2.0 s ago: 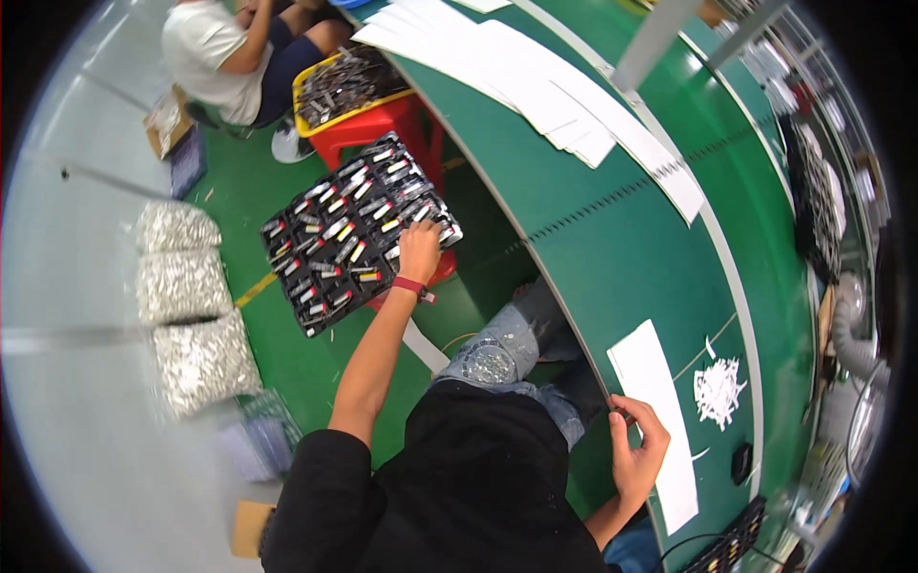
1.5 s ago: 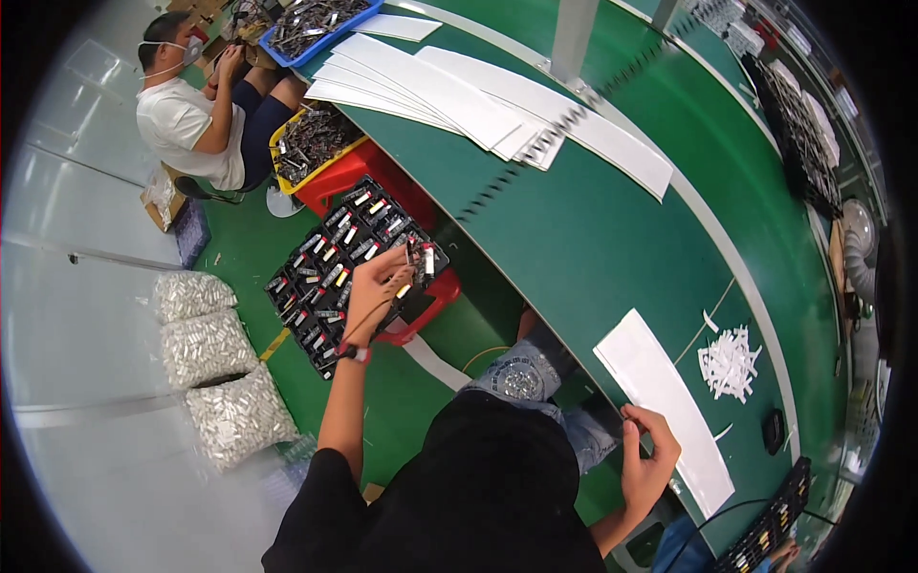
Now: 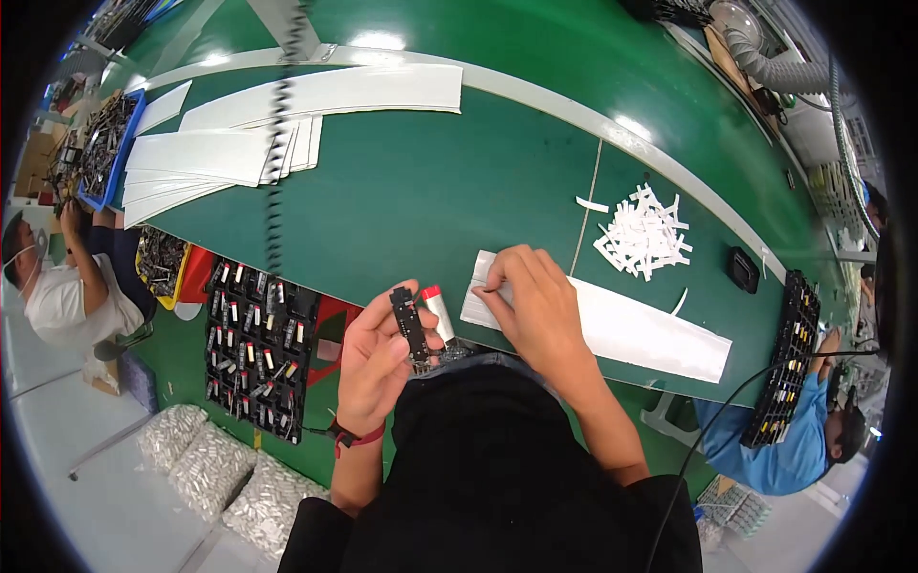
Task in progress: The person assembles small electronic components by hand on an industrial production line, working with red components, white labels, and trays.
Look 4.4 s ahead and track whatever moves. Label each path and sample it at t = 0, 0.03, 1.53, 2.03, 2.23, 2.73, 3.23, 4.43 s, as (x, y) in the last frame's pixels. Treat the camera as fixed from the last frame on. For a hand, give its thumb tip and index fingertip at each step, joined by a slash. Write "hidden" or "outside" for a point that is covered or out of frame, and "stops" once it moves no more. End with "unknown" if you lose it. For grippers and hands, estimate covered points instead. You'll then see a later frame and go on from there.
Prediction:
black circuit module with red-tipped battery: (423, 324) (423, 325) (512, 338) (532, 329) (537, 327) (552, 326) (558, 322) (607, 358)
small adhesive strip with white backing: hidden hidden (499, 336) (515, 321) (517, 322) (526, 325) hidden hidden
left hand: (398, 343)/(406, 281) (399, 342)/(408, 280) (494, 351)/(504, 308) (508, 339)/(513, 294) (512, 340)/(516, 296) (518, 342)/(524, 298) (506, 327)/(500, 272) (544, 367)/(541, 320)
right hand: (484, 294)/(496, 278) (486, 294)/(498, 278) (516, 322)/(544, 287) (528, 329)/(527, 312) (531, 329)/(531, 312) (538, 326)/(538, 311) (657, 276)/(663, 261) (565, 373)/(591, 352)

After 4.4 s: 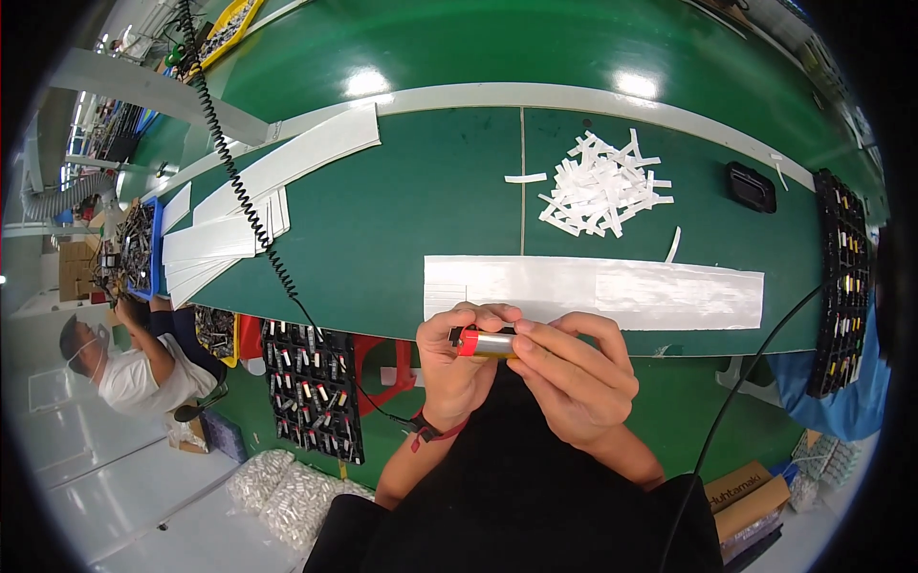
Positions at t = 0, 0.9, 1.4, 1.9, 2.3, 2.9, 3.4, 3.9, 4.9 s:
black circuit module with red-tipped battery: (486, 342) (503, 311) (752, 123) stops
black circuit module with red-tipped battery: hidden hidden hidden (319, 354) (312, 334) (335, 373) (413, 355) (468, 321) (488, 315)
small adhesive strip with white backing: hidden hidden hidden hidden hidden (456, 294) (470, 280) (476, 341) (475, 320)
left hand: (483, 358)/(460, 313) (467, 338)/(454, 292) (314, 359)/(310, 346) (313, 362)/(309, 359) (313, 337)/(308, 334) (317, 388)/(326, 346) (392, 366)/(408, 318) (447, 334)/(471, 284) (484, 344)/(493, 303)
right hand: (515, 360)/(518, 336) (520, 334)/(535, 338) (484, 303)/(483, 277) (460, 306)/(457, 278) (458, 306)/(458, 278) (460, 302)/(465, 281) (475, 294)/(485, 279) (490, 332)/(488, 314) (492, 306)/(502, 295)

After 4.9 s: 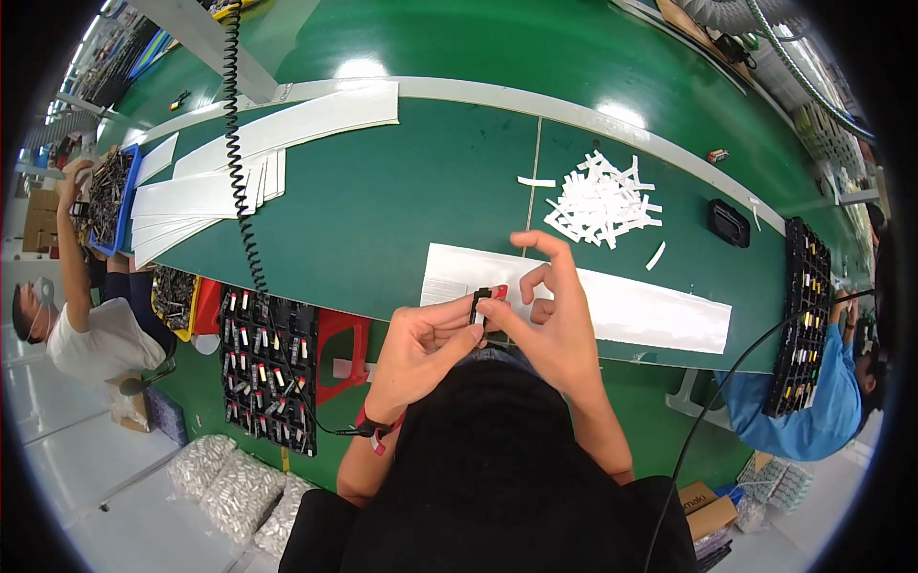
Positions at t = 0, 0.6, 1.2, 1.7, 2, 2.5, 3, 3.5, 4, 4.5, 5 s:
black circuit module with red-tipped battery: (486, 305) (498, 290) (533, 293) (506, 282) (529, 291) (514, 304) (503, 308) (490, 289) (602, 83) (436, 98) (436, 98)
small adhesive strip with white backing: (476, 308) (492, 296) (531, 302) (578, 239) hidden hidden hidden hidden hidden hidden hidden
left hand: (480, 334)/(492, 294) (496, 318)/(493, 270) (512, 321)/(519, 270) (481, 295)/(478, 251) (491, 302)/(499, 269) (488, 321)/(477, 271) (485, 334)/(473, 284) (489, 292)/(486, 251) (359, 336)/(358, 315) (274, 439)/(261, 446) (275, 432)/(278, 428)
right hand: (495, 296)/(506, 286) (507, 300)/(503, 281) (544, 303)/(538, 293) (594, 256)/(595, 235) (586, 267)/(577, 267) (525, 328)/(532, 300) (508, 332)/(518, 307) (508, 311)/(513, 285) (618, 111)/(590, 127) (342, 352)/(348, 351) (309, 306)/(314, 292)

